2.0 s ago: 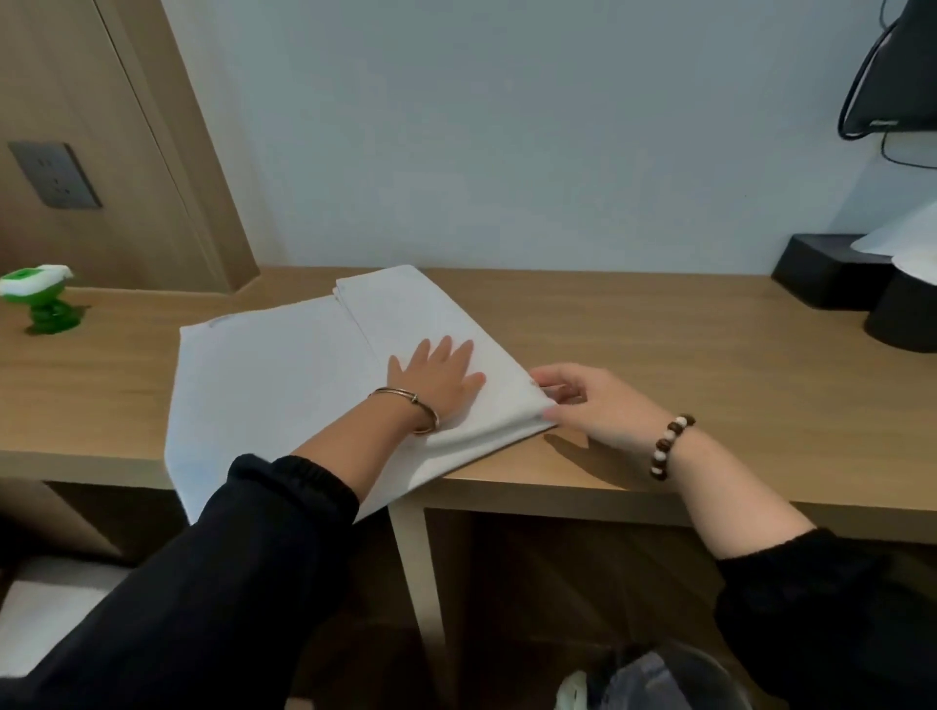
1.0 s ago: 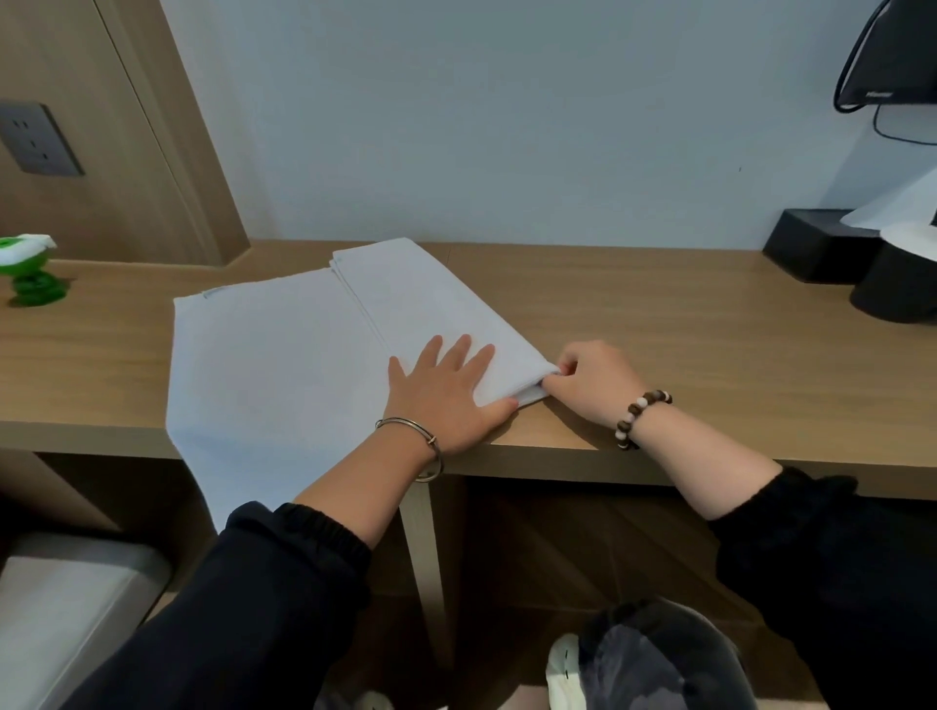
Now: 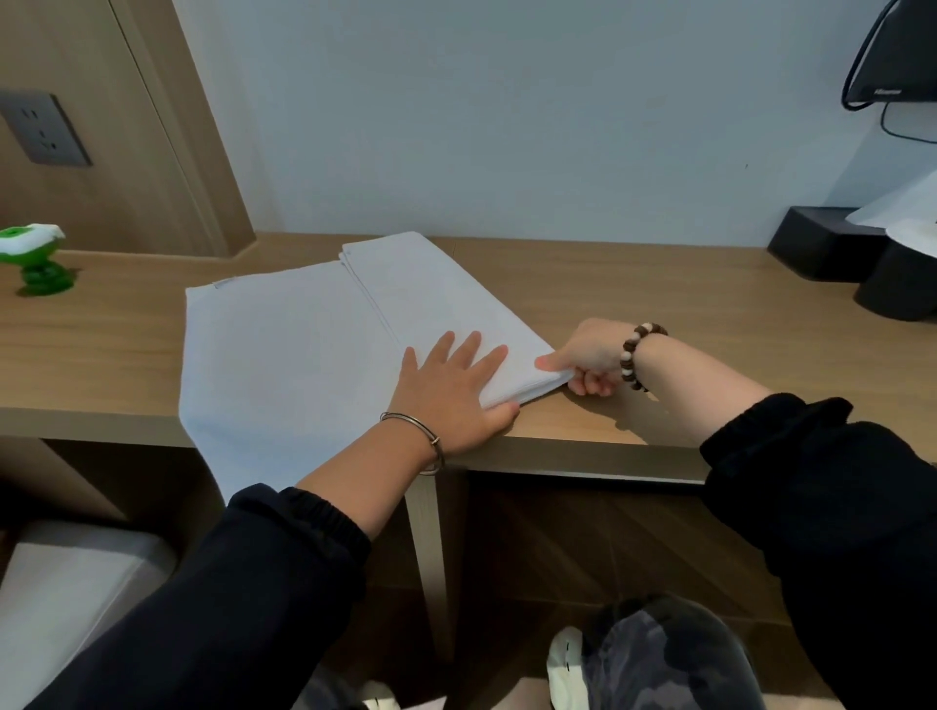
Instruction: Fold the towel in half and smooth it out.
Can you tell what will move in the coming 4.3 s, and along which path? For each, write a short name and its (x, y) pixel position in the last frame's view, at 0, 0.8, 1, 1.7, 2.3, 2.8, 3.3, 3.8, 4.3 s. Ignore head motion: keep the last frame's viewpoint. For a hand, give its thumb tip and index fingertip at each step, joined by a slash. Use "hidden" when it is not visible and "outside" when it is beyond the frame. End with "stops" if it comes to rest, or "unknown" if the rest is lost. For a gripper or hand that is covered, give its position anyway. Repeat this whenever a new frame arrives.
white towel: (348, 360) (441, 379) (507, 377) (578, 387) (625, 349) (612, 345) (633, 349) (548, 379) (532, 392)
left hand: (517, 397)/(504, 338) (401, 337)/(392, 335) (458, 349)/(450, 353) (434, 343)/(449, 323) (389, 339)/(398, 322) (409, 329)/(406, 336) (497, 334)/(469, 320) (428, 322)/(421, 306) (440, 309)/(439, 286)
right hand: (532, 361)/(563, 383) (545, 353)/(553, 330) (618, 306)/(615, 276) (550, 324)/(537, 298) (489, 311)/(490, 287) (501, 308)/(505, 285) (508, 309)/(518, 285) (584, 311)/(584, 318) (597, 309)/(602, 288)

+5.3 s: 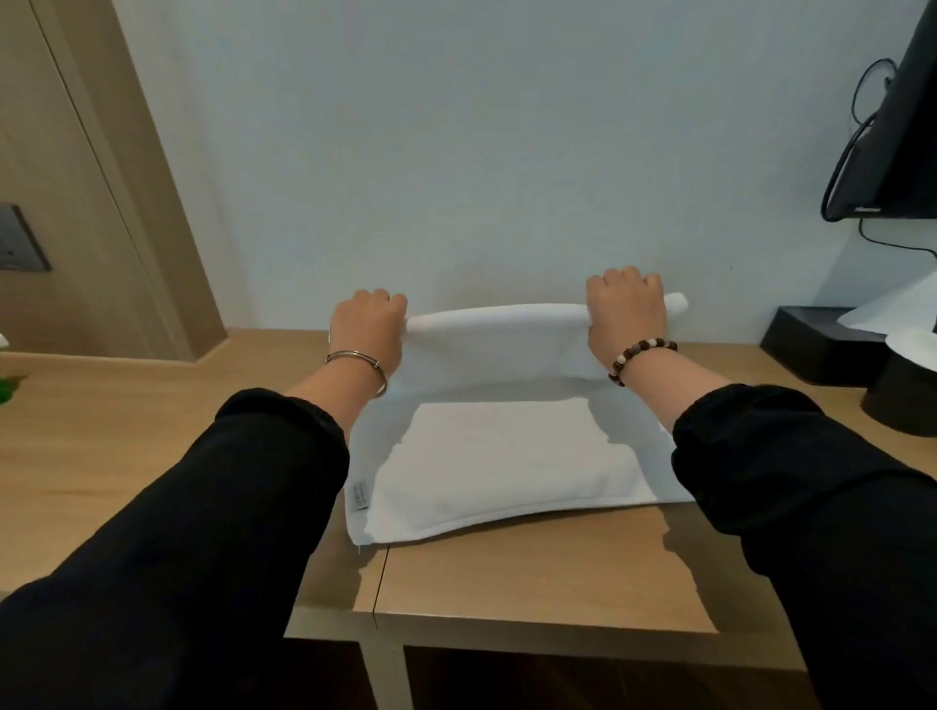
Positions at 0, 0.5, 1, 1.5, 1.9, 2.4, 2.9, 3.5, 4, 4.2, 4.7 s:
white towel: (512, 410) (550, 455) (551, 472) (551, 483) (561, 490) (554, 456) (554, 459) (485, 457) (467, 455) stops
left hand: (376, 322)/(388, 315) (396, 432)/(406, 428) (431, 516)/(455, 463) (404, 543)/(469, 480) (399, 529)/(456, 463) (471, 504)/(496, 443) (446, 482)/(484, 442) (436, 455)/(427, 466) (499, 471)/(497, 433) (518, 490)/(505, 438) (495, 506)/(485, 499)
right hand: (608, 312)/(596, 300) (679, 428)/(657, 413) (686, 491)/(623, 440) (691, 486)/(624, 440) (705, 527)/(635, 464) (630, 467)/(583, 416) (647, 504)/(576, 451) (546, 512)/(484, 470) (666, 474)/(671, 521) (654, 479)/(664, 505) (649, 502)/(676, 518)

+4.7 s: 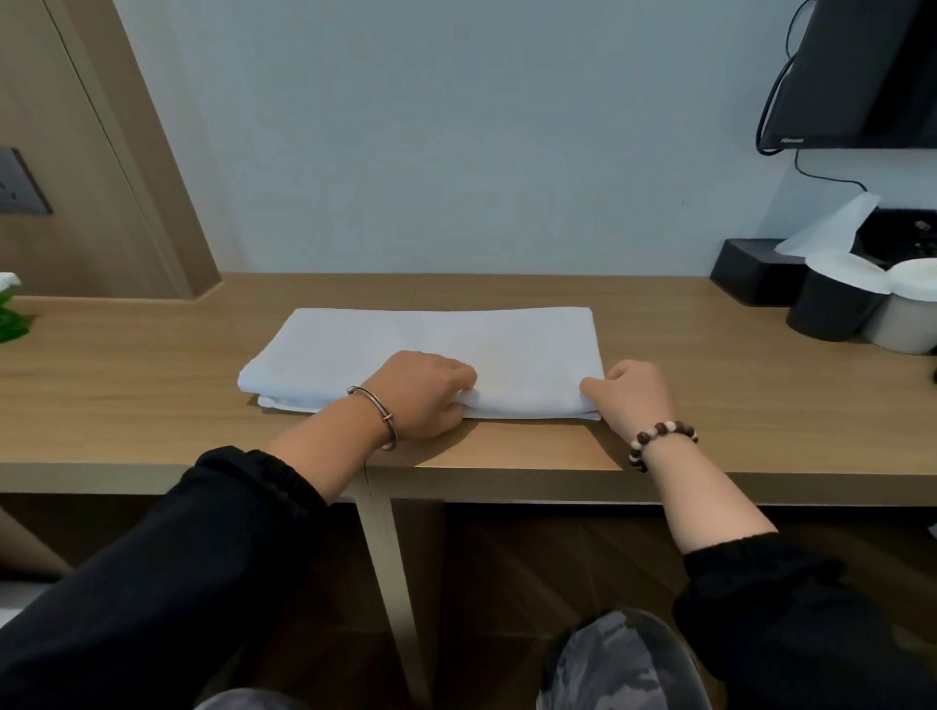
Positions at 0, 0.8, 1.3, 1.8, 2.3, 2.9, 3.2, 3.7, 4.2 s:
white towel: (436, 356) (434, 351) (449, 332) (446, 334) (441, 335) (490, 372) (497, 371) (504, 347) (508, 333)
left hand: (463, 392)/(455, 388) (477, 368)/(498, 340) (475, 358)/(467, 330) (479, 362)/(472, 332) (477, 361)/(466, 330) (473, 341)/(477, 340) (415, 364)/(417, 335) (407, 361)/(406, 337) (365, 368)/(356, 326)
right hand: (591, 388)/(609, 395) (571, 341)/(563, 349) (575, 371)/(554, 339) (570, 381)/(550, 380) (532, 351)/(553, 374) (554, 320)/(565, 294) (528, 348)/(525, 330) (449, 378)/(435, 354) (495, 382)/(449, 351)

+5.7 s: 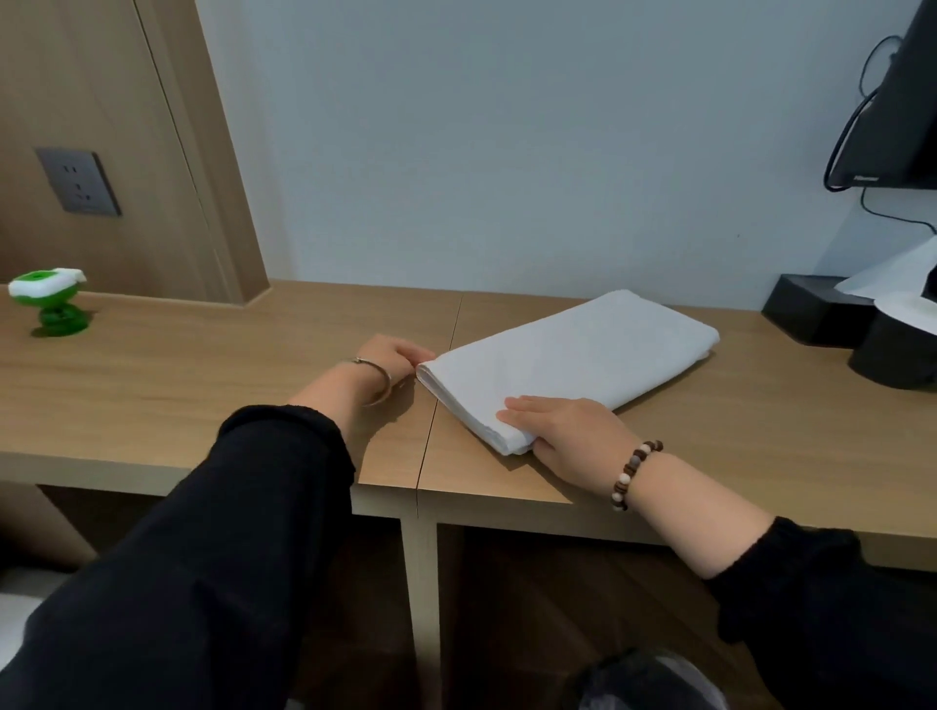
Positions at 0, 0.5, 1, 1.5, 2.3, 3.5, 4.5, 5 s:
white towel: (571, 366) (558, 385) (560, 389) (560, 399) (574, 407) (541, 192) (528, 367) (524, 371)
left hand: (403, 375)/(438, 366) (468, 380)/(446, 354) (463, 367)/(453, 343) (478, 375)/(467, 350) (499, 511)/(497, 405) (485, 228)/(453, 129) (456, 402)/(443, 372) (443, 390)/(433, 372)
right hand: (523, 427)/(490, 401) (521, 397)/(513, 368) (568, 376)/(587, 393) (630, 359)/(635, 344) (525, 467)/(529, 403) (544, 194)/(553, 201) (551, 387)/(544, 384) (551, 371)/(540, 362)

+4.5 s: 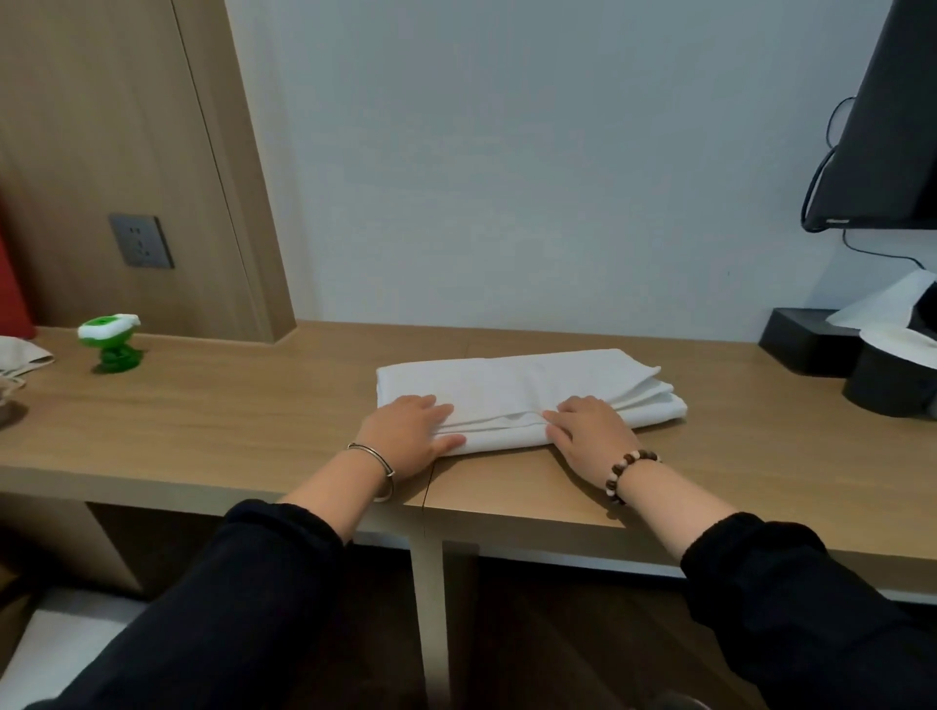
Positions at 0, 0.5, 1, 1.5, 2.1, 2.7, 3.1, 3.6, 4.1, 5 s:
left hand: (461, 430)/(450, 403) (449, 419)/(441, 404) (410, 415)/(432, 407) (474, 416)/(490, 411) (459, 413)/(469, 419) (478, 423)/(471, 424) (457, 416)/(458, 428) (485, 426)/(487, 416) (508, 433)/(528, 401) (504, 439)/(526, 416)
right hand: (548, 416)/(543, 413) (549, 402)/(539, 394) (555, 416)/(541, 406) (550, 419)/(535, 403) (557, 424)/(544, 410) (558, 413)/(567, 431) (556, 418)/(558, 429) (558, 423)/(561, 435) (647, 413)/(631, 414) (530, 399)/(521, 381)

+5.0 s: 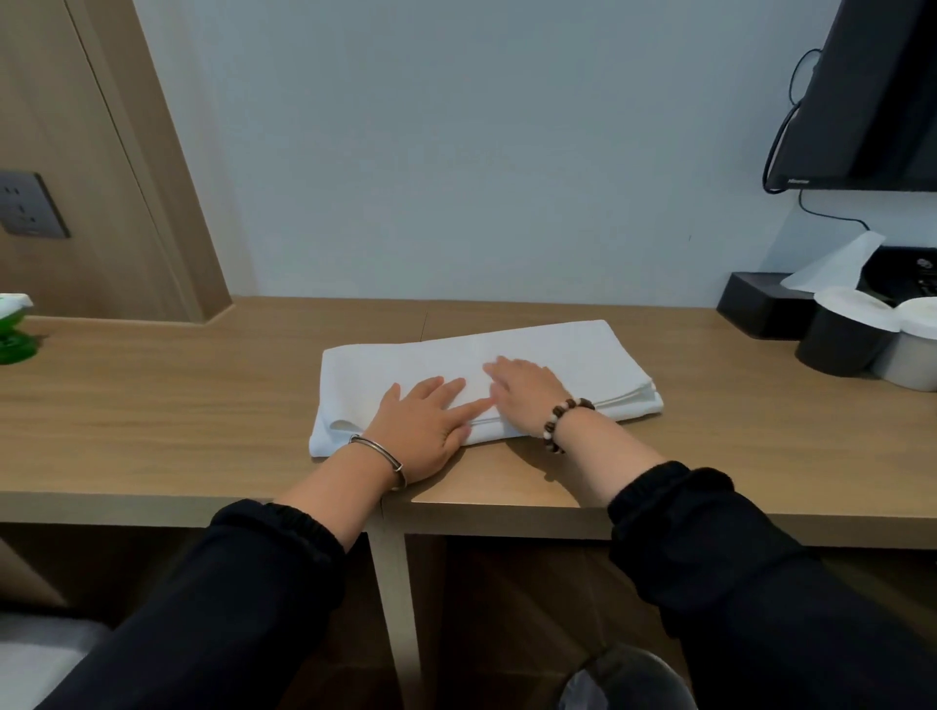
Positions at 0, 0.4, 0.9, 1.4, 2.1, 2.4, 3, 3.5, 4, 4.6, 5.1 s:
left hand: (467, 419)/(489, 393) (389, 414)/(397, 382) (373, 395)/(380, 392) (328, 361)/(319, 357) (405, 381)/(401, 357) (401, 381)/(397, 353) (401, 378)/(403, 352) (395, 427)/(403, 387) (306, 429)/(317, 405) (320, 427)/(302, 435) (383, 375)/(380, 346)
right hand: (493, 375)/(483, 356) (574, 381)/(579, 361) (439, 369)/(448, 343) (438, 368)/(443, 344) (443, 368)/(448, 344) (431, 369)/(424, 345) (495, 379)/(487, 354) (512, 408)/(507, 377) (540, 401)/(546, 367) (455, 427)/(444, 392) (471, 356)/(465, 357)

